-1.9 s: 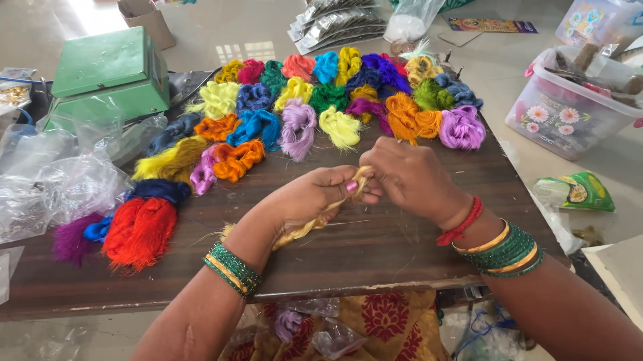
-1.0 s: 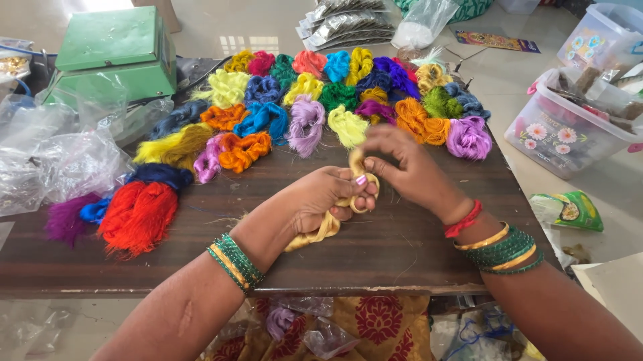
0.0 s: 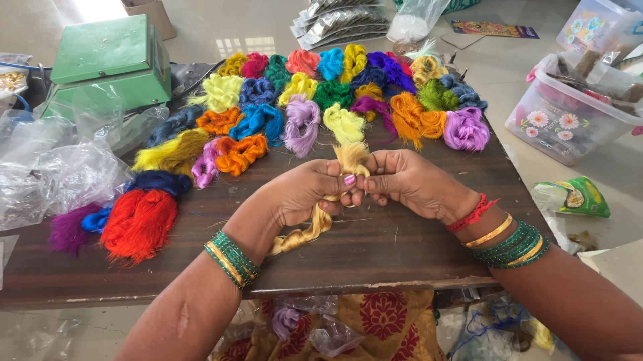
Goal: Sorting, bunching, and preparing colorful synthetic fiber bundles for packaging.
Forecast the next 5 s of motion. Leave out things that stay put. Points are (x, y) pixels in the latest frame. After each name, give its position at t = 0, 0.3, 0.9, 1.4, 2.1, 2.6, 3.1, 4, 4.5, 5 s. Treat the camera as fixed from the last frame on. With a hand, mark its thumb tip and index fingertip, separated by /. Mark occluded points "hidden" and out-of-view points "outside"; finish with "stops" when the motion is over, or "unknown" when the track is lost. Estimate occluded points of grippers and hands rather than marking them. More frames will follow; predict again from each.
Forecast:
golden fiber bundle: (337, 193) (334, 189) (344, 172) (341, 184) (349, 183) (337, 192) (337, 178) (342, 171) (398, 141) (365, 139)
left hand: (353, 180)/(359, 184) (350, 172)/(357, 168) (352, 159)/(339, 133) (346, 174)/(333, 125) (348, 170)/(348, 173) (353, 171)/(359, 178) (346, 154)/(354, 159) (358, 167)/(364, 167) (337, 181)/(346, 175) (302, 130)/(297, 120)
right hand: (366, 181)/(355, 178) (365, 178)/(354, 179) (368, 169)/(367, 151) (353, 176)/(337, 157) (357, 170)/(351, 166) (362, 165)/(363, 156) (357, 172)/(347, 157) (365, 176)/(362, 149) (447, 121)/(454, 102) (425, 153)/(424, 145)

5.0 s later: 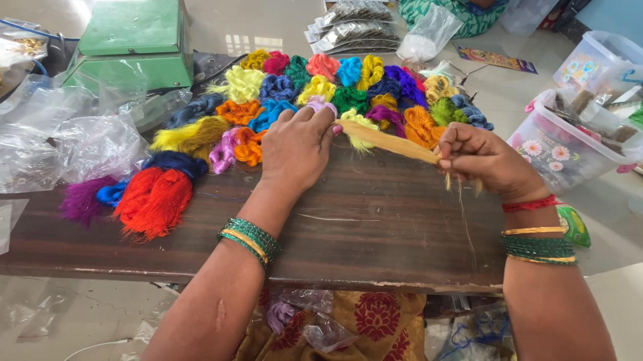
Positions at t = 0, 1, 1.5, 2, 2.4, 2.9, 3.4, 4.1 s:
golden fiber bundle: (392, 143) (347, 177) (379, 175) (379, 171) (376, 150) (370, 160) (349, 159) (345, 147)
left hand: (335, 127)/(331, 118) (350, 134)/(366, 132) (371, 183)/(387, 184) (387, 180)/(389, 194) (374, 160)/(373, 177) (364, 167)/(357, 180) (351, 150)/(349, 169) (359, 145)/(361, 159)
right hand: (446, 163)/(445, 156) (382, 200)/(369, 184) (392, 175)/(384, 154) (395, 178)/(370, 154) (406, 151)/(400, 113) unknown

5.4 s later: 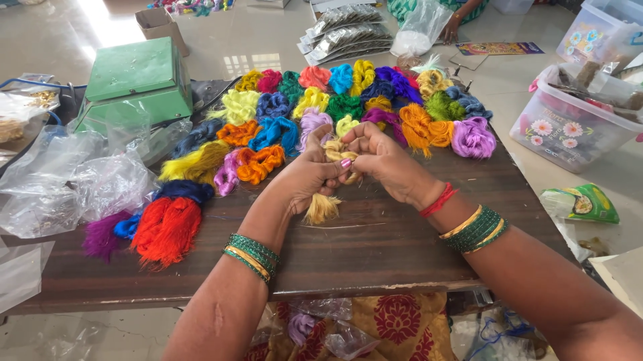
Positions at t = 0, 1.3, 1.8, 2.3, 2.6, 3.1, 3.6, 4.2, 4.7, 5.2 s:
golden fiber bundle: (335, 165) (337, 156) (340, 148) (336, 156) (335, 159) (345, 166) (347, 150) (358, 143) (330, 141) (330, 143)
left hand: (349, 161)/(329, 130) (341, 155)/(342, 144) (338, 148)/(336, 136) (335, 147)/(335, 137) (335, 147)/(338, 141) (343, 154)/(352, 151) (342, 147)/(345, 143) (345, 156)/(336, 152) (306, 123)/(315, 119) (334, 135)/(330, 116)
right hand: (351, 161)/(343, 142) (346, 154)/(343, 144) (347, 148)/(343, 141) (345, 153)/(341, 144) (347, 155)/(344, 145) (356, 147)/(353, 139) (349, 153)/(351, 136) (375, 130)/(372, 125) (336, 149)/(343, 139) (336, 151)/(337, 145)

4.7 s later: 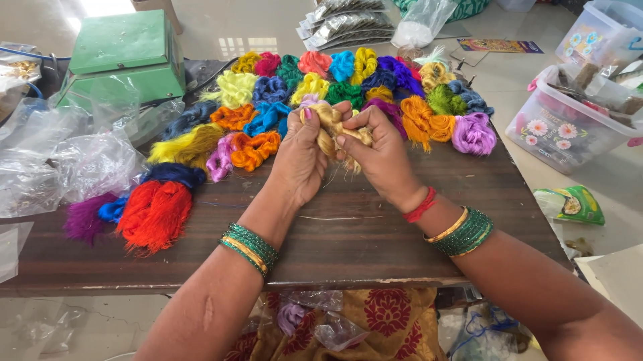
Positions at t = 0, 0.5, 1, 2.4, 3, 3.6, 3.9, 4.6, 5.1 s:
golden fiber bundle: (334, 130) (334, 133) (278, 112) (220, 188) (214, 202) stops
loose dark blue fiber bundle: hidden hidden hidden outside outside outside outside outside (592, 351)
large clear plastic bag: hidden hidden hidden (487, 352) (487, 352) (491, 347) (495, 344) (531, 349) (559, 353)
left hand: (311, 109)/(321, 106) (340, 124)/(336, 104) (292, 104)/(284, 101) (216, 222)/(220, 204) (210, 232)/(196, 218) (211, 228)/(187, 211) (209, 227)/(183, 207) (193, 258)/(177, 239) (182, 264)/(163, 250)
right hand: (341, 138)/(349, 128) (339, 141)/(342, 135) (318, 174)/(315, 165) (537, 341)/(539, 329) (558, 337)/(559, 332) outside/(519, 341) outside outside (619, 332)/(617, 329)

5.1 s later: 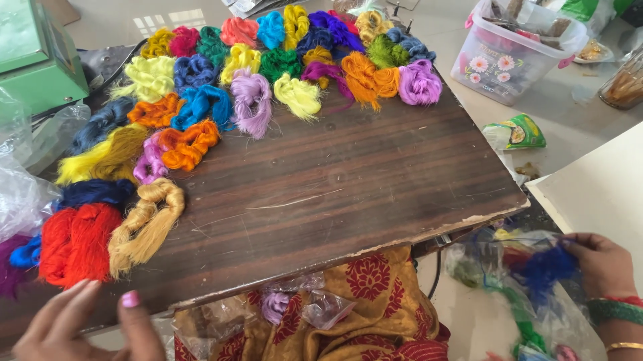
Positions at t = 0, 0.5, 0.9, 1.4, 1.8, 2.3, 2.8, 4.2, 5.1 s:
crimson-pink fiber bundle: hidden hidden (499, 257) (487, 270) (553, 250) (483, 147) (282, 130) (285, 158) (278, 93)
small clear plastic pouch: hidden hidden (499, 253) (485, 267) (552, 253) (485, 141) (286, 126) (284, 156) (290, 88)
loose dark blue fiber bundle: (548, 269) (541, 261) (534, 289) (522, 344) (522, 344) (522, 344) hidden hidden hidden
large clear plastic bag: (522, 281) (515, 260) (558, 272) (558, 272) (558, 272) (558, 272) hidden hidden hidden
left hand: (127, 294)/(98, 286) (187, 266)/(151, 254) (192, 269)/(152, 249) (186, 270)/(146, 247) (206, 287)/(188, 277) (367, 238)/(352, 180) (266, 102)/(272, 99) (283, 118)/(283, 108) (259, 95)/(259, 98)
right hand: (567, 244)/(565, 242) (551, 231)/(544, 222) (512, 294)/(487, 271) (467, 252)/(488, 233) (581, 243)/(589, 242) (552, 110)/(549, 102) (310, 96)/(309, 93) (290, 117)/(289, 127) (309, 88)/(298, 76)

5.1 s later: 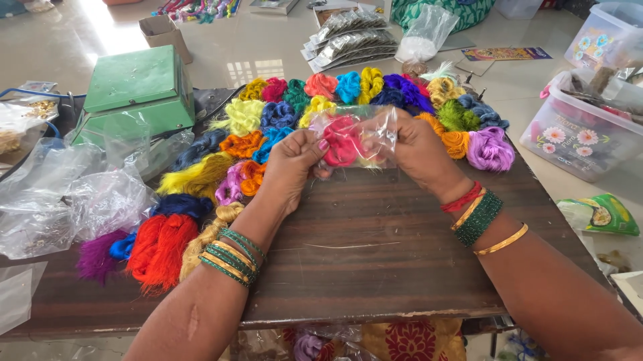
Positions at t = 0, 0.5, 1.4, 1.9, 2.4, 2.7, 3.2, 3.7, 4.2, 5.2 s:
crimson-pink fiber bundle: (343, 140) (377, 127) (368, 149) (364, 156) (381, 134) (382, 175) (374, 146) (368, 144) (365, 142) (366, 166)
small clear plastic pouch: (355, 138) (338, 126) (428, 340) stops
left hand: (326, 141)/(325, 143) (310, 131)/(303, 135) (360, 153)/(357, 140) (351, 168)/(354, 146) (321, 129)/(320, 119) (367, 164)/(363, 131) (338, 147)/(340, 142) (332, 143)/(336, 133) (329, 140)/(323, 112) (356, 165)/(361, 148)
right hand: (371, 140)/(363, 129) (391, 133)/(380, 114) (382, 143)/(376, 138) (377, 155)/(371, 143) (408, 109)/(402, 100) (366, 154)/(362, 147) (403, 161)/(392, 156) (406, 155)/(391, 146) (409, 152)/(399, 141) (375, 154)/(374, 140)

